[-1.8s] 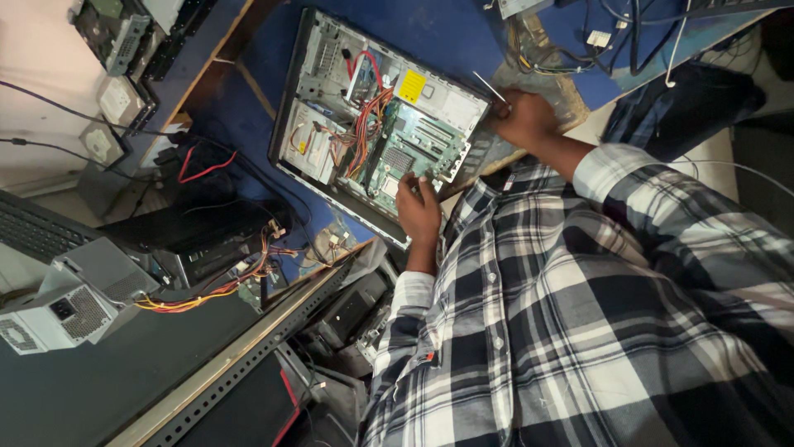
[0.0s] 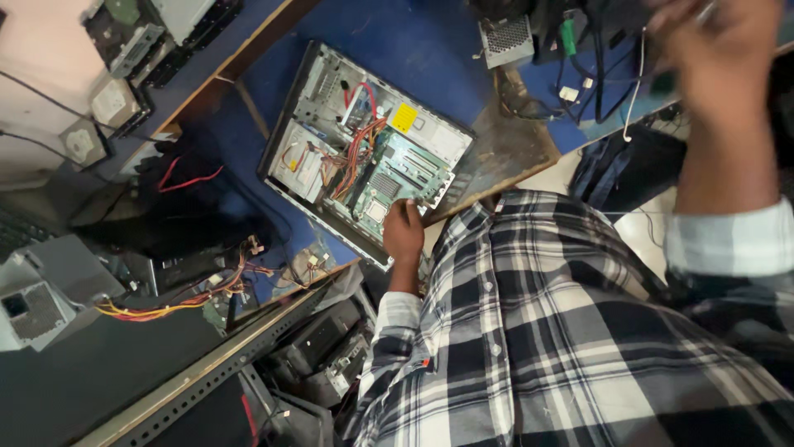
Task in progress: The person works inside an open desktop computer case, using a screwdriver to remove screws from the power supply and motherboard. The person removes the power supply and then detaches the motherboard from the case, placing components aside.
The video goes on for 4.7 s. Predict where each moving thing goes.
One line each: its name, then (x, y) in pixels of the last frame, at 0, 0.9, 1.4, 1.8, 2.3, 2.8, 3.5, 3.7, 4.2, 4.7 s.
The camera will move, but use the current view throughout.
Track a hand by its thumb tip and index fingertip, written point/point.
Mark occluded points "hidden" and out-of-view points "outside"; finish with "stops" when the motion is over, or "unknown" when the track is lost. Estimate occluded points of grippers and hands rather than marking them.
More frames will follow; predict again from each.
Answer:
green-handled screwdriver: (705, 15) (506, 190) (497, 193) stops
left hand: (410, 200)/(408, 201) (453, 197)/(445, 180) (451, 201)/(443, 182) stops
right hand: (662, 19)/(669, 1) (502, 194)/(505, 196) (494, 198)/(495, 201) (494, 199)/(494, 199) (495, 200)/(496, 197) (491, 201)/(485, 206) (490, 199)/(486, 204) (490, 199)/(487, 203) (491, 199)/(489, 206) (493, 203)/(496, 194)

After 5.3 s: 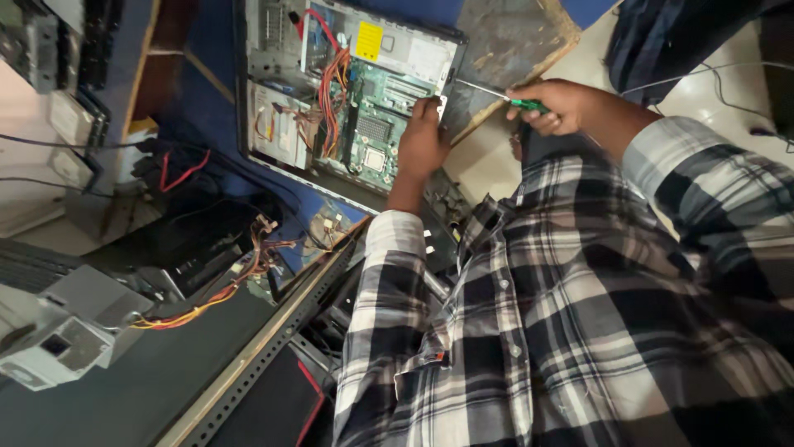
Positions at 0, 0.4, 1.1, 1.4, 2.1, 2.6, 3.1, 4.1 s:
green-handled screwdriver: (511, 101) (505, 96) (509, 95) (511, 91) (507, 85) (508, 89) (488, 75) (508, 104)
left hand: (442, 130)/(440, 99) (441, 131)/(440, 105) (444, 134)/(437, 102) (446, 130)/(437, 98) (454, 124)/(439, 90) stops
right hand: (501, 89)/(505, 119) (507, 95)/(514, 114) (510, 97)/(507, 99) (508, 107)/(517, 94) (508, 99)/(518, 88) (501, 103)/(508, 77) (490, 86)/(486, 70) (505, 118)/(495, 90)

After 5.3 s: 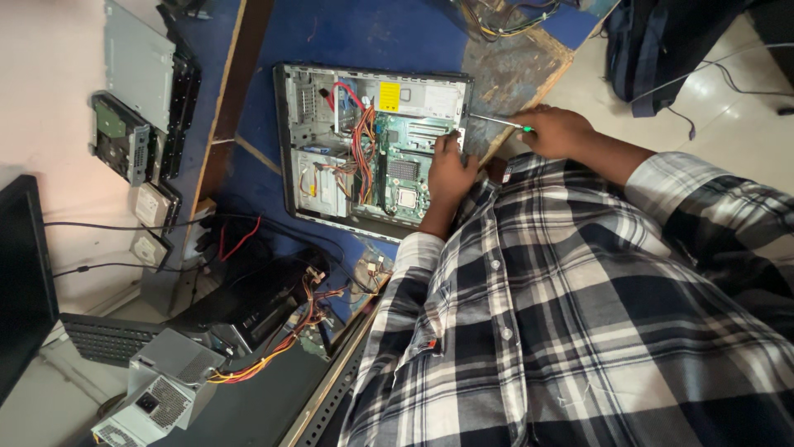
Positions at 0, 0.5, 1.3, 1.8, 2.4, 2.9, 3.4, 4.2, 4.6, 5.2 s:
green-handled screwdriver: (521, 127) (520, 121) (523, 113) (521, 116) (515, 119) (518, 120) (509, 118) (523, 107) (529, 100) (575, 58)
left hand: (476, 151)/(458, 124) (476, 152)/(457, 126) (478, 149)/(459, 123) (478, 147)/(458, 120) (477, 148)/(459, 121) (476, 149)/(459, 121) (477, 148)/(460, 120) (477, 147)/(460, 122) (463, 127)/(452, 111) outside
right hand: (521, 140)/(506, 119) (525, 137)/(527, 121) (528, 121)/(531, 103) (521, 129)/(524, 120) (514, 136)/(518, 129) (517, 130)/(517, 116) (506, 122)/(504, 120) (506, 119)/(512, 111) (517, 113)/(525, 111) (561, 75)/(569, 73)

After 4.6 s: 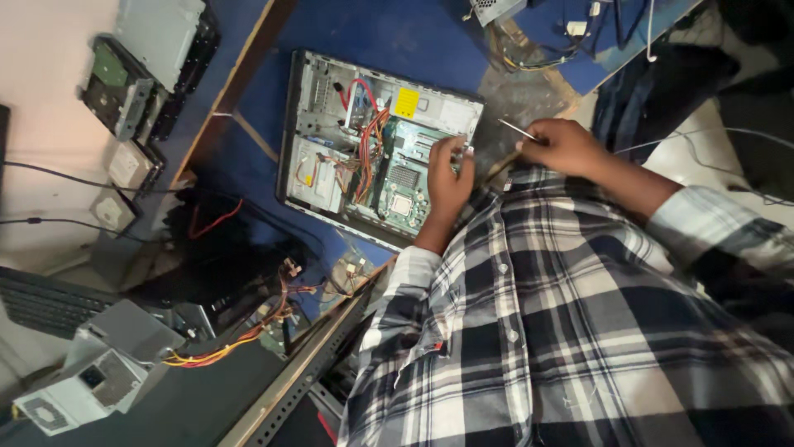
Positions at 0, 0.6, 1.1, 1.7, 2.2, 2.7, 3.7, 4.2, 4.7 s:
green-handled screwdriver: (535, 139) (585, 109) (621, 115) (561, 94) (520, 73) (502, 71) (509, 64) stops
silver power supply with yellow label and cables: (434, 110) (434, 110) (434, 110) (434, 110) (434, 110) (434, 110) (424, 95) (427, 95) (427, 106)
left hand: (473, 151)/(465, 133) (523, 34)/(527, 12) outside (437, 153)/(431, 146) (471, 191)/(445, 182) (402, 140)/(387, 115) (383, 100)/(384, 86) (386, 111)/(386, 90) (385, 128)/(385, 109)
right hand: (522, 149)/(529, 148) (571, 122)/(577, 122) (608, 125)/(606, 125) (557, 98)/(560, 96) (512, 82)/(516, 65) (479, 94)/(482, 60) (491, 86)/(486, 69) (493, 88)/(489, 74) (489, 90)/(481, 71)

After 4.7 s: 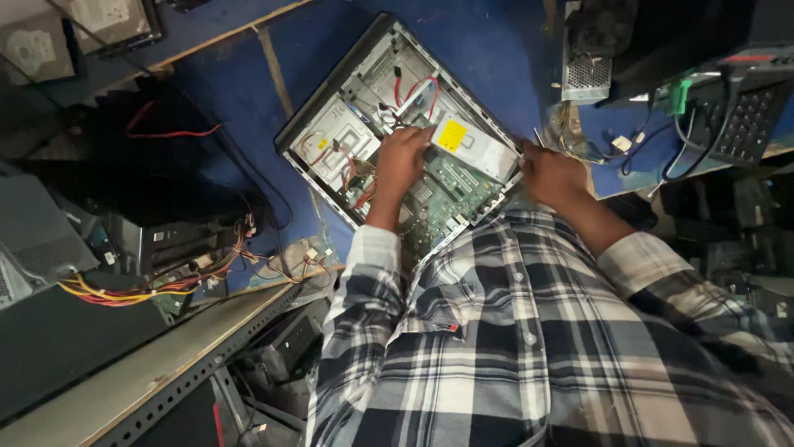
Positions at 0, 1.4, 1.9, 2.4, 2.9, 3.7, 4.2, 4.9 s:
green-handled screwdriver: (545, 151) (540, 165) (540, 165) (540, 165) (540, 165) (540, 165) (570, 174) (590, 199)
open desktop computer case: (399, 140) (399, 140) (402, 140) (402, 146) (407, 152) (402, 156) (398, 161) (411, 167)
silver power supply with yellow label and cables: (474, 148) (530, 23) (521, 59) (528, 79) stops
left hand: (421, 145)/(432, 129) (394, 195)/(362, 177) (381, 217)/(335, 215) (373, 214)/(334, 209) (375, 222)/(341, 208) (370, 223)/(333, 208) (376, 232)/(332, 222) (379, 229)/(348, 223)
right hand: (524, 162)/(522, 142) (498, 50)/(549, 24) (495, 73)/(543, 52) (508, 158)/(527, 123) (516, 175)/(530, 144) (522, 190)/(536, 162) (563, 203)/(580, 192) (606, 191)/(621, 193)

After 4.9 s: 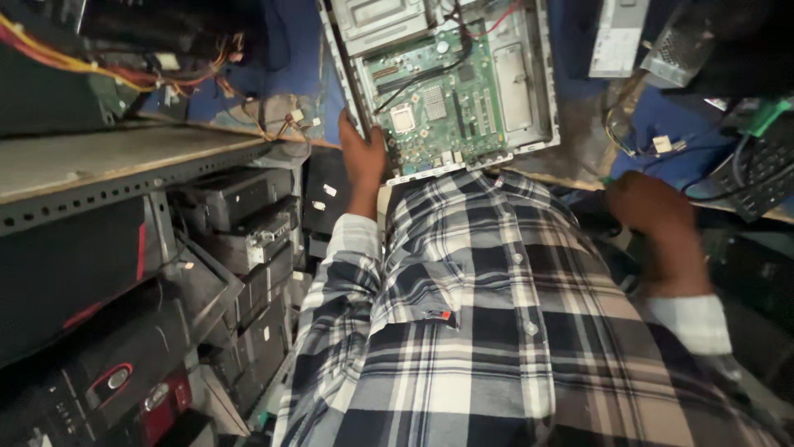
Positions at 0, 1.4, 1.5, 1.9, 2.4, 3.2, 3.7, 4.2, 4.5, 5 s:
green-handled screwdriver: (605, 184) (484, 144) (481, 143) (491, 151) (472, 146) (446, 149) (445, 147) (471, 148) (447, 144) (460, 144)
open desktop computer case: (440, 68) (454, 75) (454, 75) (454, 73) (456, 73) (449, 65) stops
left hand: (376, 122)/(346, 101) (387, 127)/(355, 106) (387, 127)/(355, 104) (388, 127)/(357, 104) (391, 126)/(359, 104) (419, 132)/(411, 110) (502, 164)/(514, 152) (511, 159)/(518, 145) (509, 163)/(522, 137) (510, 154)/(513, 143)
right hand: (612, 185)/(621, 194) (524, 160)/(532, 157) (518, 165)/(534, 161) (529, 159)/(547, 167) (526, 166)/(543, 164) (520, 158)/(524, 157) (486, 151)/(490, 130) (516, 164)/(537, 157) (510, 164)/(509, 154) (507, 152)/(532, 144)

